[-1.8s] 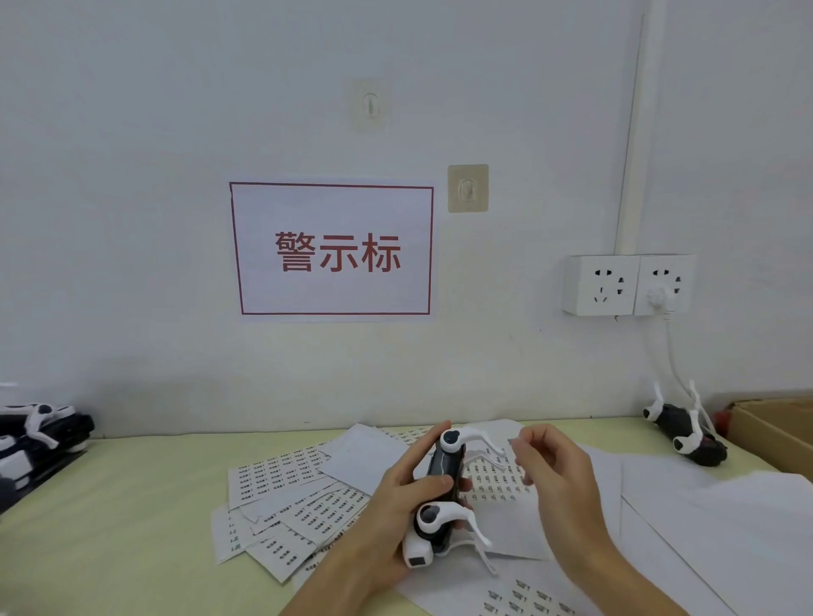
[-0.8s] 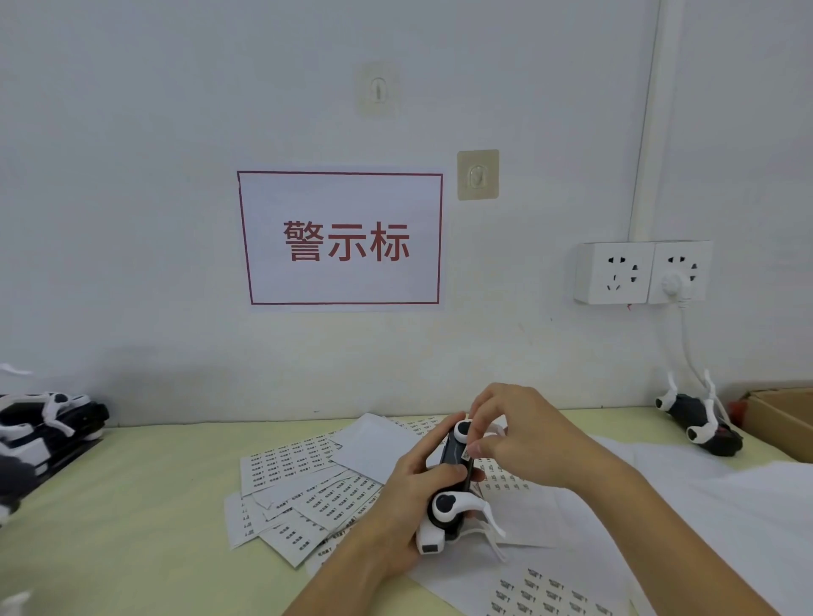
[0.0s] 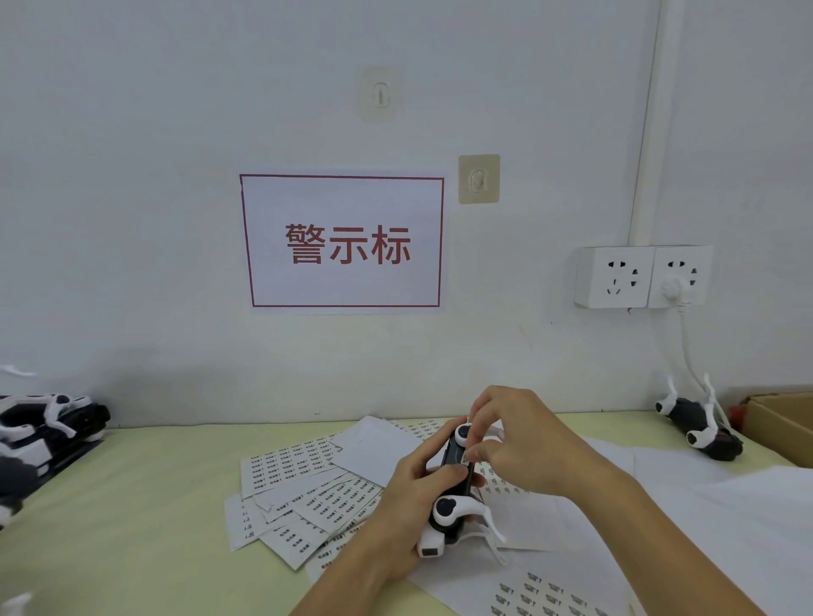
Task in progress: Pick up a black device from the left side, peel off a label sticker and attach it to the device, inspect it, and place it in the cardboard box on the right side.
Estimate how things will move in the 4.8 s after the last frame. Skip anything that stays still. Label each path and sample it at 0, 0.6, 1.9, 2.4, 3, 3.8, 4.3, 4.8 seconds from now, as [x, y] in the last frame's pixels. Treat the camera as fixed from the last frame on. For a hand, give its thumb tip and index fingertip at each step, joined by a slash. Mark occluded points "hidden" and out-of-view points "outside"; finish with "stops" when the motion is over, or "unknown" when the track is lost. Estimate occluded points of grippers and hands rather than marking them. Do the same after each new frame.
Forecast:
left hand: [474, 472]/[476, 421] [475, 460]/[476, 421] [468, 464]/[473, 420] [479, 457]/[476, 416] [472, 457]/[472, 418] [466, 461]/[465, 416] [463, 455]/[472, 428] [461, 452]/[472, 424]
right hand: [464, 451]/[467, 458] [461, 449]/[466, 458] [467, 438]/[467, 438] [468, 434]/[467, 439] [466, 431]/[464, 436] [452, 449]/[447, 437] [467, 457]/[450, 449] [452, 451]/[446, 445]

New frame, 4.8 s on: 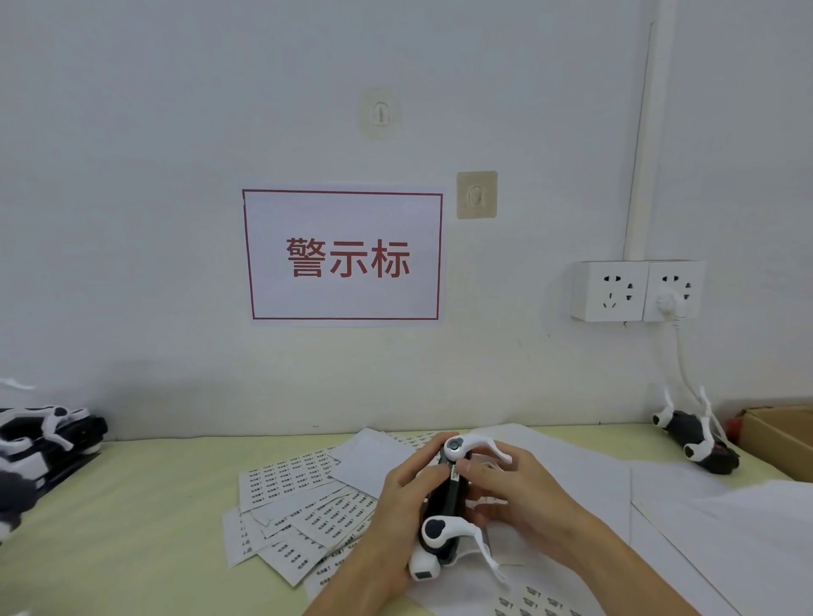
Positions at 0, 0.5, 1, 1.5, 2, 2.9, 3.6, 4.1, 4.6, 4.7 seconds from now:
black and white robot dog toy: [446, 504] [449, 506] [451, 508] [456, 508] [464, 460] [527, 466] outside hidden hidden hidden
small white label sticker: [455, 472] [455, 472] [463, 477] hidden hidden [514, 447] hidden hidden hidden hidden
left hand: [459, 466]/[470, 438] [459, 477]/[474, 441] [470, 476]/[477, 442] [460, 479]/[480, 441] [452, 466]/[447, 445] [408, 447]/[435, 453] [415, 451]/[440, 467] [446, 495]/[460, 500] [526, 550]/[508, 505] [516, 547]/[512, 517]
right hand: [451, 465]/[445, 459] [462, 472]/[447, 463] [456, 481]/[448, 464] [461, 478]/[453, 466] [474, 428]/[482, 425] [527, 437]/[508, 462] [764, 383]/[735, 351] [544, 490]/[511, 493] stops

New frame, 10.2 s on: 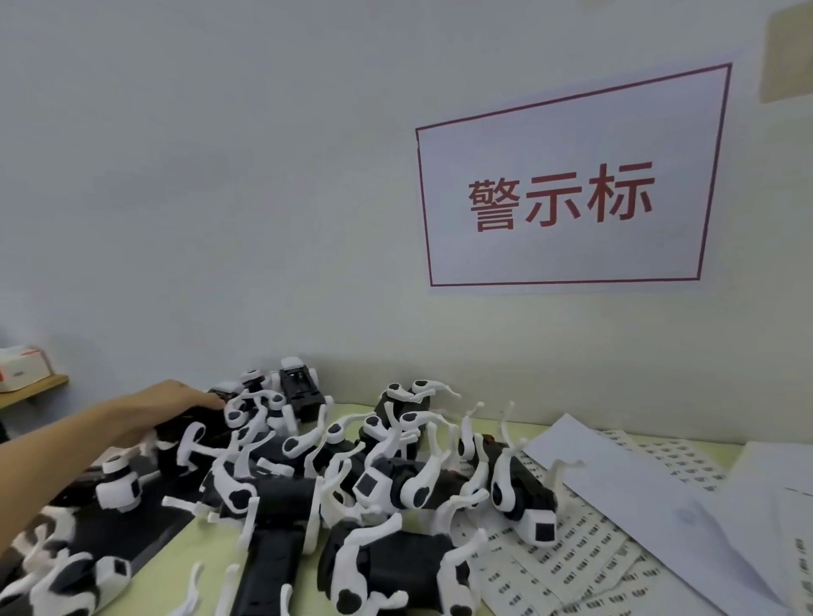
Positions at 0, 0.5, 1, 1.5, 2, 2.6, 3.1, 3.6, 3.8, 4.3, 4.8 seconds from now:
black and white robot dog toy: [518, 489] [518, 489] [518, 489] [518, 489] [518, 489] [518, 489] [518, 489] [518, 489] [518, 489] [605, 446] [706, 499]
heap of robot dog toys: hidden hidden hidden [347, 500] [324, 515] [293, 536] [303, 565] hidden hidden hidden hidden

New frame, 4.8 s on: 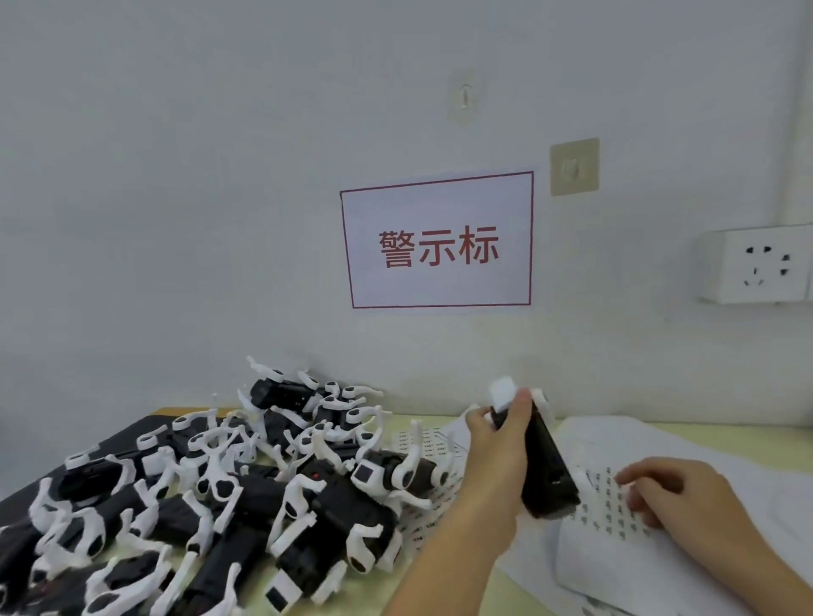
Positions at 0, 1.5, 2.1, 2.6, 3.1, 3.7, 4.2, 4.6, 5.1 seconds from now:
black and white robot dog toy: [541, 457] [492, 399] [560, 356] [547, 380] [549, 482] [536, 475] [530, 473] [517, 467] [517, 467]
white label sticker sheet: [607, 521] [607, 521] [607, 521] [607, 521] [607, 521] [622, 526] [640, 511] [690, 460] [580, 368]
left hand: [534, 390]/[517, 411] [530, 397]/[496, 324] [509, 342]/[514, 331] [539, 404]/[539, 347] [507, 466]/[562, 452] [521, 484]/[526, 451] [516, 483]/[525, 452] [564, 463]/[557, 398] [529, 345]/[536, 338]
right hand: [649, 492]/[619, 493] [643, 401]/[615, 386] [607, 366]/[577, 341] [585, 407]/[563, 361] [634, 436]/[629, 425] [606, 499]/[624, 432] [669, 444]/[673, 407] [680, 352]/[695, 304] [626, 334]/[604, 333]

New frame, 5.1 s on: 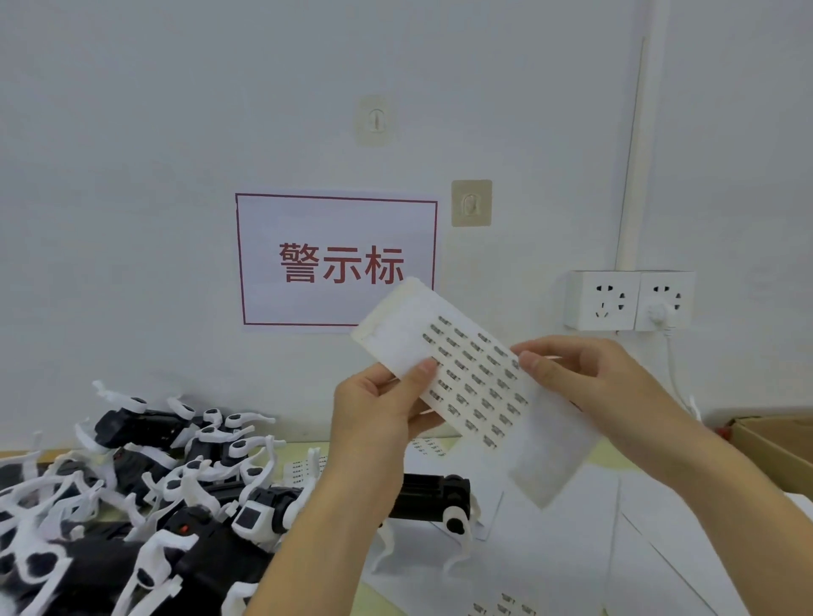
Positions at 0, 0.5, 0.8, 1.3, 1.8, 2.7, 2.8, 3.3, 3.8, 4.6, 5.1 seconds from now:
white label sticker sheet: [475, 387] [460, 371] [462, 372] [504, 396] [509, 418] [515, 432] [515, 432] [520, 433] [540, 425] [600, 479] hidden
small white label sticker: hidden hidden hidden hidden hidden hidden [482, 400] [482, 404] [429, 391] [427, 389] [462, 382]
left hand: [433, 366]/[439, 359] [411, 355]/[417, 345] [414, 353]/[412, 341] [481, 375]/[487, 372] [473, 389]/[485, 397] [479, 393]/[486, 405] [479, 394]/[487, 405] [470, 401]/[484, 407] [415, 393]/[423, 399] [422, 397]/[431, 399] [450, 384]/[464, 381]
right hand: [517, 356]/[498, 355] [529, 369]/[515, 385] [522, 379]/[506, 386] [499, 377]/[498, 395] [486, 390]/[492, 413] [488, 399]/[496, 424] [488, 398]/[500, 421] [492, 398]/[496, 418] [575, 425]/[577, 442] [451, 434]/[405, 425] [484, 401]/[459, 389]

